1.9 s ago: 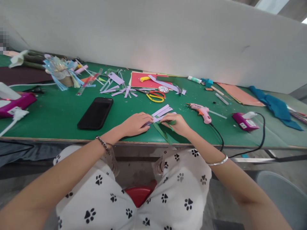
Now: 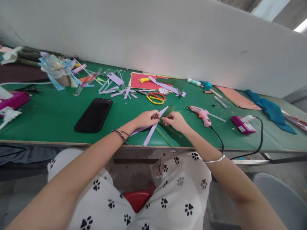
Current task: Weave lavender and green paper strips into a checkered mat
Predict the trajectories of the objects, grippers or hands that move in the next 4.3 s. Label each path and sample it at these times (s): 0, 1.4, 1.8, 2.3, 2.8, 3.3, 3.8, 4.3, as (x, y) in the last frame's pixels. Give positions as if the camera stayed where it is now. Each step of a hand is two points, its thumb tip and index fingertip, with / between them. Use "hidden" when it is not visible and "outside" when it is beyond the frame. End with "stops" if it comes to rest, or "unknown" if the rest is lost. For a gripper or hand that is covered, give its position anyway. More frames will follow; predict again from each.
long lavender paper strip: (151, 134) (144, 128) (146, 127) (147, 127) (157, 123) stops
left hand: (158, 120)/(158, 121) (157, 115)/(152, 119) (157, 115)/(149, 117) (157, 114)/(151, 119) (157, 115)/(153, 120) (157, 116)/(153, 120) (159, 118)/(155, 120) (160, 117)/(151, 120)
right hand: (160, 119)/(163, 122) (154, 120)/(156, 123) (159, 123)/(158, 125) (158, 120)/(160, 125) (163, 116)/(163, 118) (164, 122)/(166, 121) (163, 121)/(163, 121) (163, 120)/(163, 121)

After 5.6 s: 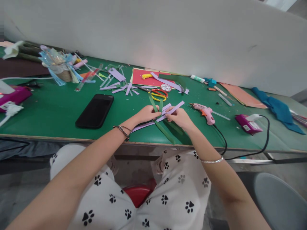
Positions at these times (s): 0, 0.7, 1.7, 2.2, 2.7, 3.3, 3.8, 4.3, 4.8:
long lavender paper strip: (161, 118) (160, 119) (153, 122) (154, 122) (147, 122) (169, 107) (170, 109) (171, 112) (172, 114)
left hand: (161, 114)/(156, 116) (161, 114)/(156, 118) (157, 110)/(159, 118) (160, 110)/(160, 117) (159, 110)/(159, 116) (159, 108)/(160, 115) (158, 119)/(155, 118) (159, 120)/(155, 120) (160, 118)/(152, 121)
right hand: (165, 116)/(167, 113) (166, 111)/(172, 104) (166, 121)/(163, 120) (158, 125)/(158, 126) (147, 120)/(145, 125) (162, 114)/(164, 120) (161, 116)/(163, 121) (163, 116)/(162, 118) (164, 117)/(163, 118)

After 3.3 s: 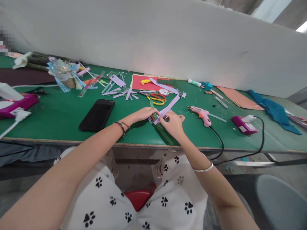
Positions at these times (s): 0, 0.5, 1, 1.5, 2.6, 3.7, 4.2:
long lavender paper strip: (166, 110) (167, 112) (169, 115) (169, 117) (164, 116) (168, 116) (166, 114)
left hand: (157, 111)/(158, 118) (157, 122)/(153, 121) (157, 122)/(154, 123) (158, 121)/(150, 124) (156, 124)/(151, 123) (156, 123)/(156, 122) (157, 123)/(156, 123)

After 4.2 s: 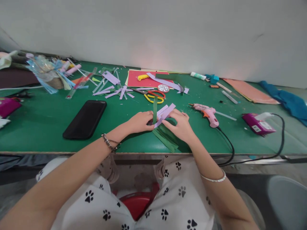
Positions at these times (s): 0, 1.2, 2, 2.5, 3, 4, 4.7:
long lavender paper strip: (165, 115) (168, 121) (165, 124) (165, 121) (166, 119) (162, 144) (164, 129)
left hand: (155, 126)/(154, 125) (152, 124)/(151, 123) (152, 116)/(153, 118) (153, 117)/(154, 119) (152, 122)/(156, 119) (151, 122)/(156, 125) (153, 120)/(152, 124)
right hand: (163, 120)/(161, 121) (165, 123)/(164, 126) (163, 124)/(164, 129) (164, 121)/(163, 127) (162, 122)/(161, 124) (157, 135)/(156, 141) (160, 131)/(160, 135)

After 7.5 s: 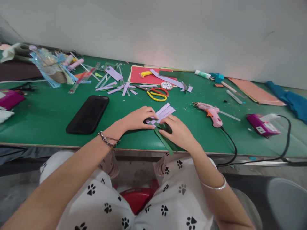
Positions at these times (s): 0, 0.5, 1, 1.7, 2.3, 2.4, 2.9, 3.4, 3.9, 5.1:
lavender and green woven paper mat: (161, 121) (161, 121) (161, 120) (154, 120) (154, 120) (155, 120) (153, 121) (149, 119) stops
left hand: (155, 128)/(157, 122) (155, 129)/(157, 122) (156, 128)/(157, 122) (153, 132)/(149, 124) (153, 131)/(159, 114) (152, 132)/(158, 113) (147, 132)/(152, 112) (145, 129)/(150, 117) (150, 133)/(153, 121) (150, 133)/(154, 121)
right hand: (160, 130)/(160, 127) (163, 129)/(162, 131) (157, 130)/(160, 125) (161, 131)/(156, 124) (158, 122)/(158, 113) (158, 116)/(161, 109) (155, 117)/(158, 109) (156, 117)/(155, 110) (153, 133)/(150, 127) (155, 133)/(152, 126)

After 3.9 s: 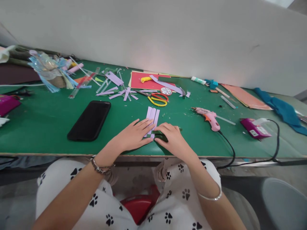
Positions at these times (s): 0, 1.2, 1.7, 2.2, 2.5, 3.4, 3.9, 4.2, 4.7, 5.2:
left hand: (153, 138)/(155, 126) (153, 138)/(156, 126) (152, 138)/(154, 124) (148, 138)/(149, 123) (147, 137)/(148, 127) (143, 137)/(141, 136) (146, 137)/(143, 138) (147, 139)/(144, 140) (148, 138)/(145, 126) (148, 138)/(146, 127)
right hand: (156, 138)/(153, 132) (158, 138)/(155, 131) (156, 136)/(153, 125) (156, 137)/(153, 125) (153, 137)/(151, 125) (154, 138)/(152, 131) (154, 137)/(152, 131) (156, 138)/(153, 131) stops

